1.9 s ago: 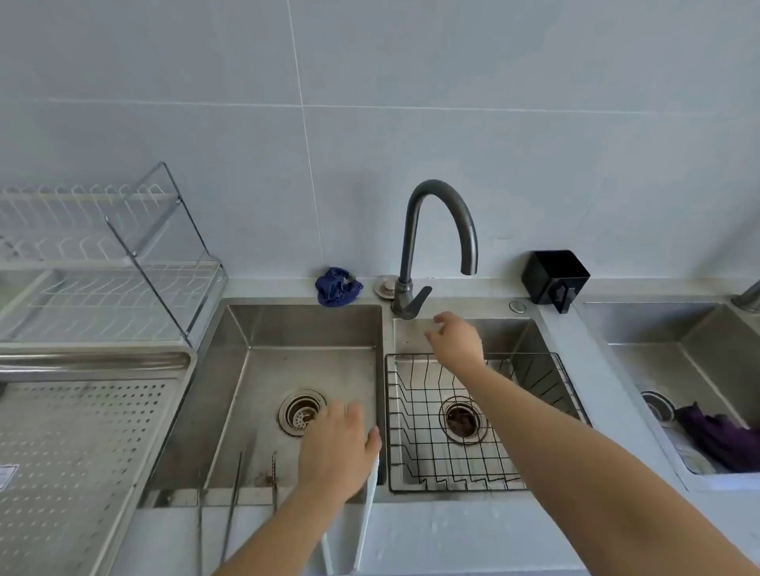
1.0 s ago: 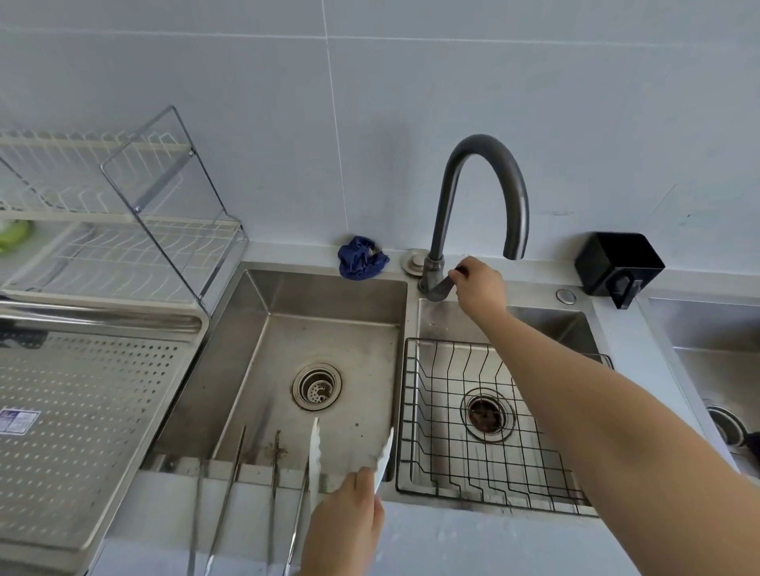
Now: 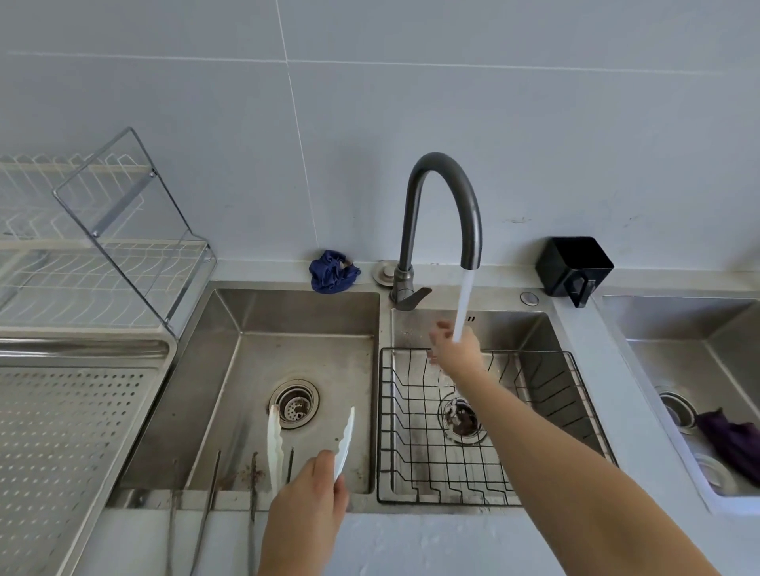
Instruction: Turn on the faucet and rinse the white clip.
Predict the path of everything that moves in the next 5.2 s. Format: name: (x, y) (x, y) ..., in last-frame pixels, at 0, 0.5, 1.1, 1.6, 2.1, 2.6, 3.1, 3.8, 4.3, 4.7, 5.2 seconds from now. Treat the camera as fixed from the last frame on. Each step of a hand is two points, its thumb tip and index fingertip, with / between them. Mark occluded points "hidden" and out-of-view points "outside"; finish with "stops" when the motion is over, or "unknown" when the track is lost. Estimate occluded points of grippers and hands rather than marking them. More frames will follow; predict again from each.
white plastic tongs: (308, 475) (304, 462) (318, 454) (316, 452) (339, 434) (363, 385) (386, 369) (403, 378) (419, 370) (419, 371) (428, 369)
left hand: (340, 515)/(333, 488) (333, 506)/(330, 459) (345, 493)/(340, 450) (344, 488)/(340, 445) (365, 466)/(361, 443) (374, 431)/(381, 391) (400, 394)/(391, 360) (400, 417)/(404, 412) (428, 411)/(432, 399) (429, 410)/(433, 395) (438, 401)/(440, 383)
right hand: (434, 333)/(435, 328) (429, 294)/(429, 278) (432, 290)/(425, 295) (426, 287)/(424, 284) (432, 357)/(428, 359) (398, 365)/(396, 384) (409, 354)/(403, 366) (420, 353)/(416, 353) (441, 327)/(436, 348) (437, 335)/(432, 349) (450, 335)/(442, 348)

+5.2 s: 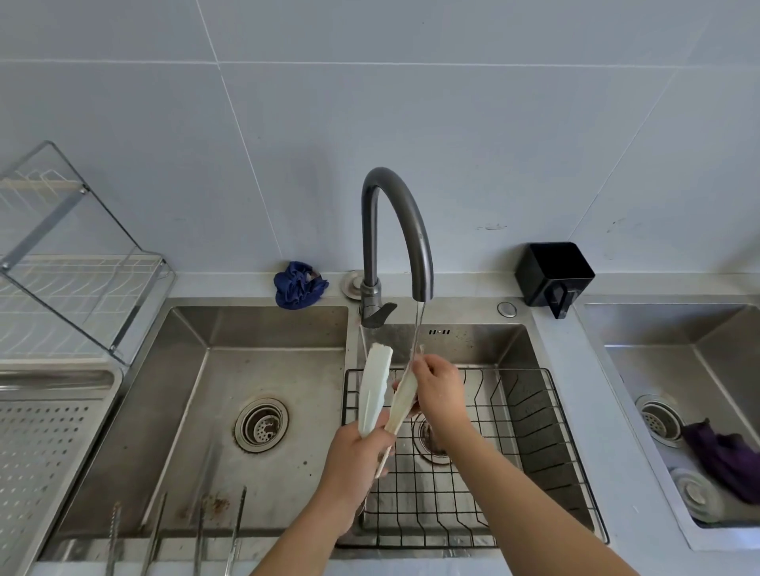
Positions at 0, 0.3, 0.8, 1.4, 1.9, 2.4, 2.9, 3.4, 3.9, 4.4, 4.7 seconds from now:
white plastic tongs: (382, 406) (377, 403) (367, 401) (382, 408) (382, 399) (384, 401) (394, 381) (407, 395) (398, 400) (380, 406) (388, 393)
left hand: (393, 442)/(400, 416) (386, 444)/(393, 436) (371, 434)/(380, 422) (391, 410)/(403, 414) (387, 405)/(403, 414) (386, 401)/(397, 411) (382, 364)/(393, 374) (389, 367)/(404, 381) (400, 386)/(416, 409) (408, 372)/(413, 413) (362, 357)/(415, 379)
right hand: (414, 360)/(406, 374) (404, 356)/(400, 371) (401, 373)/(387, 358) (420, 333)/(406, 355) (421, 326)/(405, 322) (420, 325)/(410, 345) (427, 303)/(406, 332) (457, 345)/(411, 352) (414, 332)/(406, 350) (410, 347)/(398, 355) (426, 330)/(416, 335)

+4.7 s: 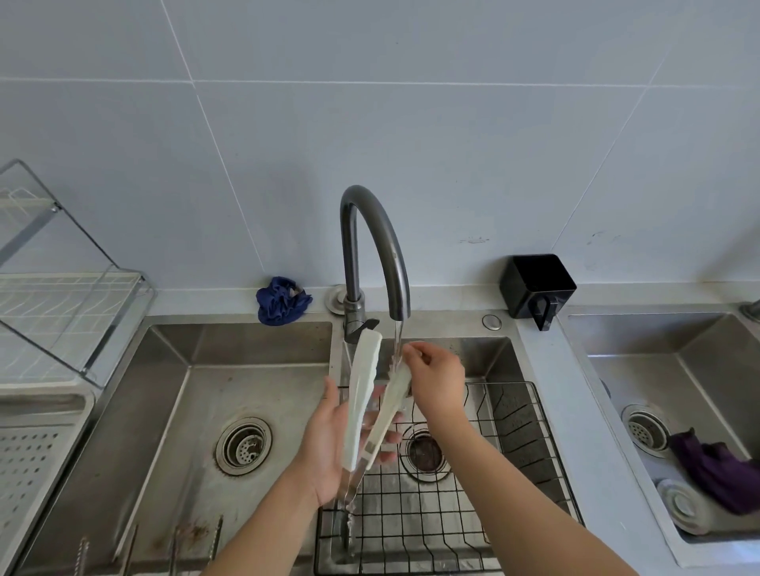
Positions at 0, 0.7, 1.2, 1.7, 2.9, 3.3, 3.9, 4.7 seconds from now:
white plastic tongs: (369, 412) (352, 418) (347, 428) (351, 419) (378, 400) (384, 407) (384, 399) (380, 382)
left hand: (342, 376)/(397, 397) (365, 434)/(375, 407) (355, 447)/(368, 416) (359, 410)/(361, 432) (367, 371)/(382, 391) (392, 391)/(407, 398) (377, 384)/(394, 404) (366, 363)/(395, 408)
right hand: (408, 347)/(398, 352) (389, 359)/(373, 357) (381, 372)/(366, 366) (389, 347)/(377, 358) (407, 339)/(383, 341) (402, 350)/(391, 369) (374, 354)/(372, 349) (391, 345)/(381, 342)

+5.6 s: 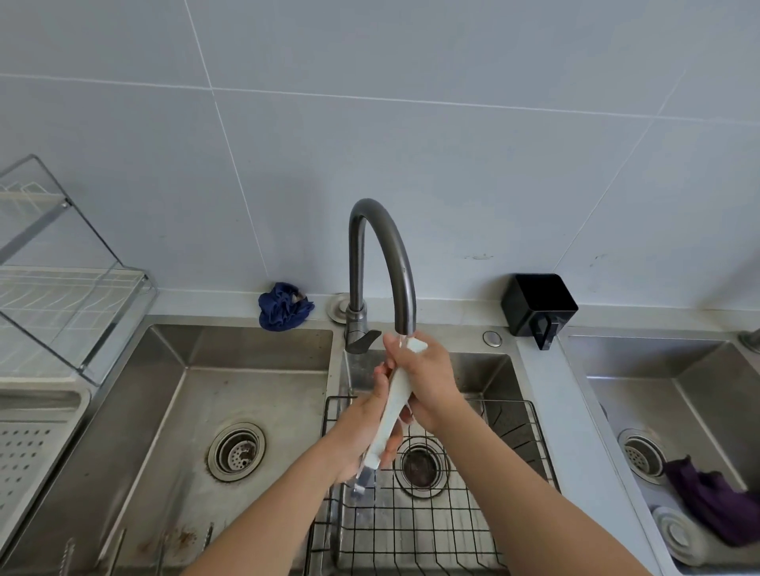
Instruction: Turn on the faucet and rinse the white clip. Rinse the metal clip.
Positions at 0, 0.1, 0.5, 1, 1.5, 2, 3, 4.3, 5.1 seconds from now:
white plastic tongs: (392, 407) (396, 387) (394, 384) (394, 383) (396, 383) (377, 409) (471, 483) (506, 495) (506, 495)
metal tongs: (180, 555) (180, 555) (180, 555) (180, 555) (180, 555) (180, 555) (180, 555) (180, 555) outside
left hand: (385, 369)/(409, 421) (402, 389)/(399, 409) (403, 384)/(399, 417) (366, 370)/(389, 424) (383, 358)/(399, 411) (393, 434)/(392, 438) (375, 470)/(377, 442) outside/(170, 566) outside
right hand: (385, 340)/(395, 350) (406, 339)/(409, 343) (379, 342)/(392, 348) (374, 350)/(381, 353) (397, 332)/(393, 338) (358, 374)/(374, 365) (445, 503)/(493, 432) (308, 483)/(323, 472) (309, 482)/(325, 473)

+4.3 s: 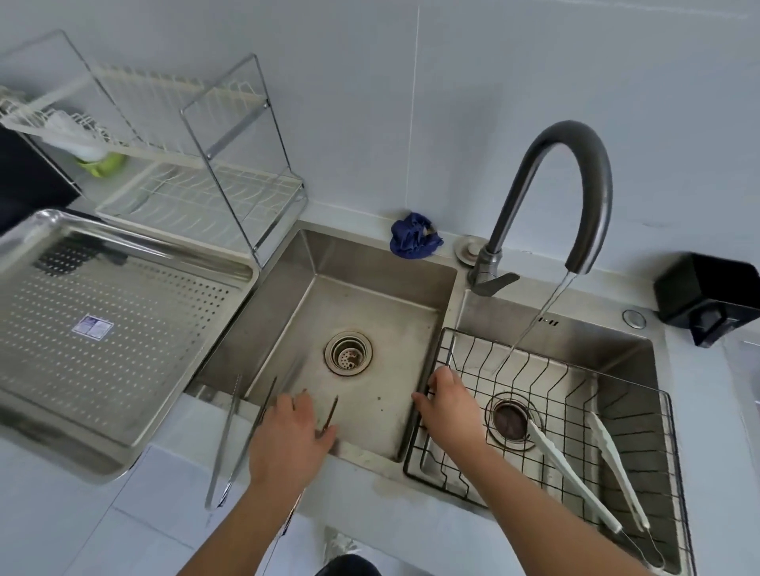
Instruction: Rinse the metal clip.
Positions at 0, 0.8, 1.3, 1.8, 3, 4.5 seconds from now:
metal tongs: (303, 463) (299, 449) (342, 405) (444, 388) (476, 365) (486, 367)
left hand: (333, 433)/(305, 414) (323, 440)/(309, 442) (361, 404)/(345, 402) (460, 395)/(439, 370) (470, 386)/(467, 403) (487, 368)/(493, 371)
right hand: (416, 393)/(432, 388) (417, 392)/(433, 390) (420, 386)/(433, 392) (458, 364)/(460, 391) (510, 332)/(496, 331) (531, 305)/(509, 317)

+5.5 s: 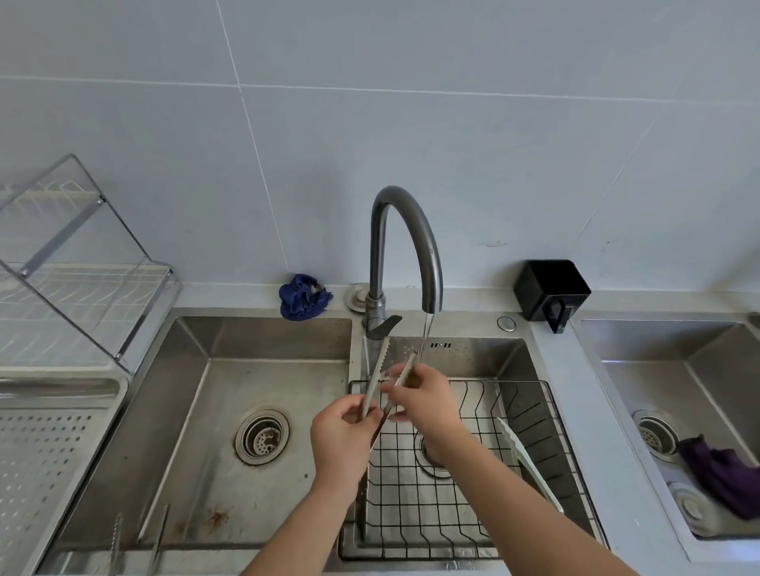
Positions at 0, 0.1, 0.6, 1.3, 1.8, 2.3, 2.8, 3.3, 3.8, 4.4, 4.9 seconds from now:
metal tongs: (381, 398) (381, 395) (393, 400) (412, 419) (423, 423) (410, 423) (398, 421) (417, 423) (425, 426) (417, 432) (420, 425)
left hand: (382, 410)/(382, 396) (386, 404)/(386, 390) (385, 390)/(391, 385) (388, 361)/(400, 368) (400, 350)/(408, 354) (383, 361)/(391, 356) (376, 372)/(379, 354) (396, 370)/(396, 351) (415, 354)/(424, 359) (406, 342)/(416, 367) (410, 347)/(426, 366)
right hand: (390, 389)/(390, 377) (394, 382)/(392, 377) (402, 353)/(390, 375) (408, 372)/(401, 398) (420, 383)/(416, 404) (404, 384)/(398, 404) (389, 382)/(382, 400) (407, 383)/(399, 403) (422, 425)/(411, 429) (414, 423)/(404, 426) (419, 411)/(411, 421)

